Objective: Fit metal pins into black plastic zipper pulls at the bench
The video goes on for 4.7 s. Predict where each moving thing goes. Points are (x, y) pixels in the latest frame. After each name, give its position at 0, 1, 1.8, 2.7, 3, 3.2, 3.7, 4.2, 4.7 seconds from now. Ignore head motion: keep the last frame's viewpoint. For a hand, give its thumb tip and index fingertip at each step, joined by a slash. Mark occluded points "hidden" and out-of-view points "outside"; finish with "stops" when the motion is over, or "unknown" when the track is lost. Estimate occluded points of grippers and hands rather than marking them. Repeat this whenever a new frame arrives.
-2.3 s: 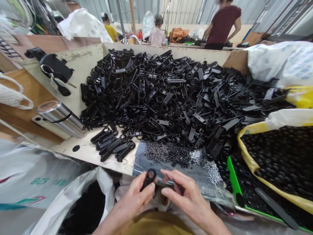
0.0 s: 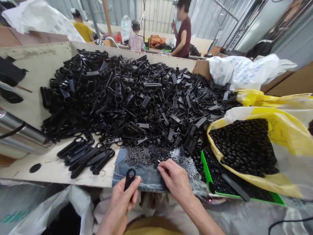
black plastic zipper pull: (130, 180) (132, 185) (136, 186) (143, 191) (145, 184) (146, 184) (145, 185) (138, 187) (138, 184)
small metal-tipped pin tool: (160, 163) hidden hidden hidden (160, 190) (160, 191) (160, 192) (147, 196) (145, 190)
left hand: (143, 176)/(137, 184) (144, 175)/(142, 185) (149, 180)/(145, 188) (148, 193)/(151, 187) (146, 192)/(148, 182) (146, 191)/(143, 179) (147, 193)/(149, 191) (144, 187)/(144, 189) (144, 184)/(145, 183)
right hand: (162, 166)/(159, 170) (148, 174)/(147, 180) (150, 182)/(149, 183) (151, 183)/(148, 183) (151, 185)/(147, 192) (150, 186)/(149, 196) (149, 186)/(147, 193) (149, 198)/(141, 191) (154, 193)/(143, 190)

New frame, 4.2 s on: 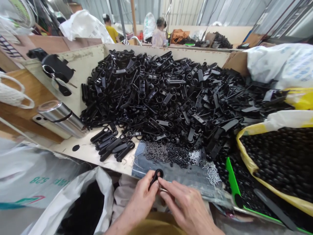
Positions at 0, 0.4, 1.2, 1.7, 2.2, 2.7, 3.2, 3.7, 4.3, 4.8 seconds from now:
black plastic zipper pull: (155, 179) (156, 177) (156, 176) (154, 177) (155, 177) (154, 170) (149, 168) (152, 167) stops
small metal-tipped pin tool: (164, 190) (162, 183) (162, 181) (163, 180) (218, 147) hidden hidden hidden hidden hidden
left hand: (161, 180)/(161, 182) (162, 178)/(161, 177) (161, 177)/(161, 176) (157, 176)/(154, 169) (165, 171)/(162, 166) (154, 166)/(158, 159) (151, 164)/(152, 161) (155, 166)/(156, 161) (156, 167)/(159, 161) (157, 167)/(160, 162)
right hand: (167, 192)/(159, 183) (171, 189)/(160, 183) (170, 188)/(161, 187) (173, 199)/(164, 191) (219, 148)/(222, 158) (182, 164)/(183, 168) (158, 184)/(153, 174) (161, 181)/(154, 174) (161, 184)/(156, 175) (162, 184)/(157, 176)

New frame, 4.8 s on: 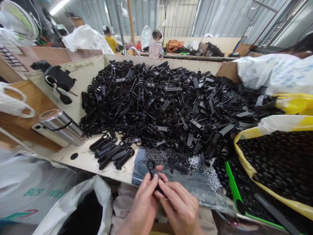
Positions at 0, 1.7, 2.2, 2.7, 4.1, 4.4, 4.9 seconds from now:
black plastic zipper pull: (154, 175) hidden hidden (166, 184) (165, 190) (159, 190) (156, 187)

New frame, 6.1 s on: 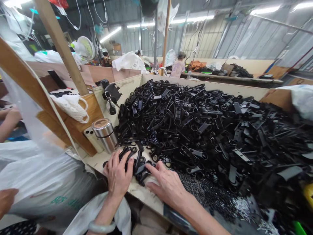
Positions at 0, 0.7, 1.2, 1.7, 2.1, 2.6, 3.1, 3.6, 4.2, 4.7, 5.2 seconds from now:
small metal-tipped pin tool: hidden (156, 140) (174, 149) (196, 160) (216, 171) hidden hidden hidden hidden hidden hidden
left hand: (130, 158)/(130, 152) (136, 167)/(141, 163) (154, 203)/(159, 192) outside (201, 219)/(205, 219) (198, 218)/(200, 218) (203, 234)/(200, 221) outside/(192, 222) outside outside/(192, 221) outside/(181, 225)
right hand: (150, 181)/(146, 166) (160, 141)/(160, 143) outside outside (218, 175)/(220, 181) (215, 221)/(215, 224) outside/(208, 225) outside/(211, 232) outside/(204, 231) (206, 231)/(192, 217) outside/(189, 226)

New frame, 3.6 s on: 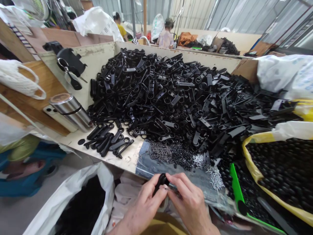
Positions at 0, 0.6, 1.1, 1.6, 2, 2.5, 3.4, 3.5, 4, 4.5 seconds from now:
black plastic zipper pull: (160, 183) (160, 188) (153, 187) (151, 188) (149, 196) (143, 177) (139, 175) (138, 175) (134, 178) (135, 177)
left hand: (163, 186)/(159, 176) (162, 189)/(167, 183) (156, 191)/(157, 175) (158, 190)/(150, 179) (160, 194)/(161, 191) (154, 174)/(150, 178) (149, 166)/(146, 169) (148, 166)/(145, 171) (144, 169)/(141, 170) (145, 170)/(143, 172)
right hand: (169, 185)/(165, 178) (166, 186)/(161, 178) (161, 178)/(155, 172) (157, 185)/(151, 177) (158, 188)/(151, 180) (179, 147)/(175, 145) (190, 129)/(182, 126) (185, 136)/(177, 133) (147, 150)/(147, 150) (165, 160)/(162, 161)

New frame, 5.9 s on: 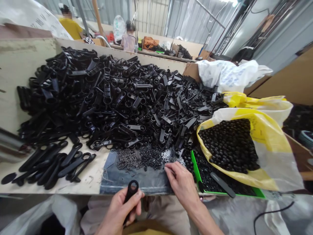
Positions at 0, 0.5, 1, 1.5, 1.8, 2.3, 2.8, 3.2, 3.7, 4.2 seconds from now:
black plastic zipper pull: (130, 196) (122, 194) (118, 199) (121, 197) (126, 197) (128, 198) (130, 192) (127, 190) stops
small metal-tipped pin tool: hidden (160, 183) (153, 189) (154, 188) (153, 190) (149, 193) (147, 194) (141, 193) (134, 192) (133, 194)
left hand: (143, 189)/(142, 197) (135, 186)/(137, 192) (131, 191)/(130, 205) (134, 183)/(130, 196) (136, 183)/(135, 192) (136, 203)/(138, 190) (135, 201)/(136, 191) (131, 191)/(133, 194) (129, 189)/(132, 194) (129, 192)/(131, 188)
right hand: (168, 166)/(165, 169) (143, 183)/(142, 185) (134, 193)/(132, 194) (136, 187)/(134, 188) (140, 187)/(138, 187) (137, 191)/(133, 189) (135, 190)/(135, 196) (136, 195)/(128, 191) (148, 196)/(132, 188) (147, 196)/(132, 188)

